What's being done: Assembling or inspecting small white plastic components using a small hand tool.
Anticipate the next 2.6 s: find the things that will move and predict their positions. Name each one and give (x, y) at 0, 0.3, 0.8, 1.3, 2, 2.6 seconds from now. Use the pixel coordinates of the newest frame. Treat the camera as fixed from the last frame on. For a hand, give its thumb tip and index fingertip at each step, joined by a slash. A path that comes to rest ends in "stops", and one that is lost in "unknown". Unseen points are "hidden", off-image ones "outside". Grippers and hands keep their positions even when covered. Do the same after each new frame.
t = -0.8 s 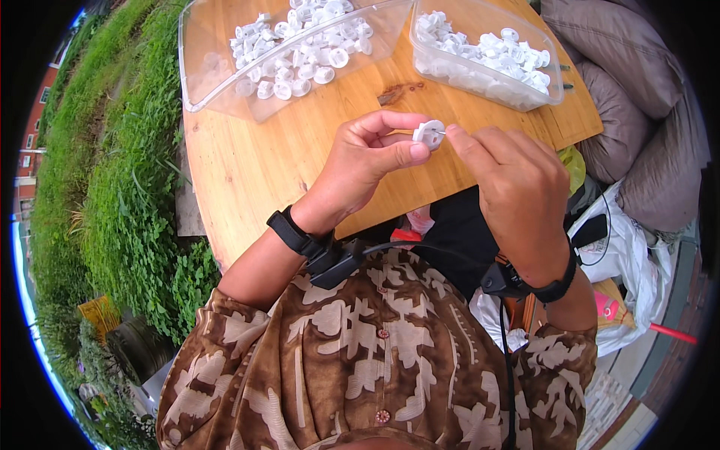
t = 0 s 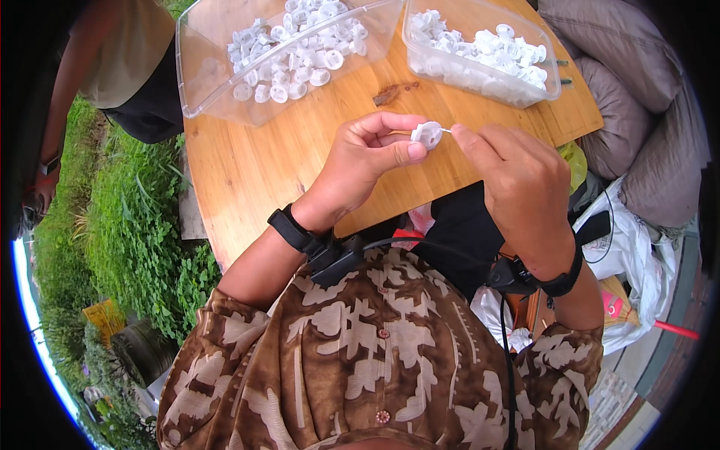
small round white plastic component: (426, 135) (433, 136) (439, 145) (430, 134) (423, 133) (415, 130)
thin metal hand tool: (448, 132) (449, 133) (451, 145) (445, 140) (432, 138) (424, 140)
left hand: (422, 152)/(424, 128) (427, 147)/(428, 124) (434, 157)/(436, 134) (425, 148)/(424, 119) (424, 151)/(423, 122) (414, 146)/(413, 118)
right hand: (481, 160)/(469, 142) (481, 162)/(471, 140) (477, 169)/(481, 165) (483, 169)/(465, 143) (466, 172)/(448, 140) (449, 152)/(438, 139)

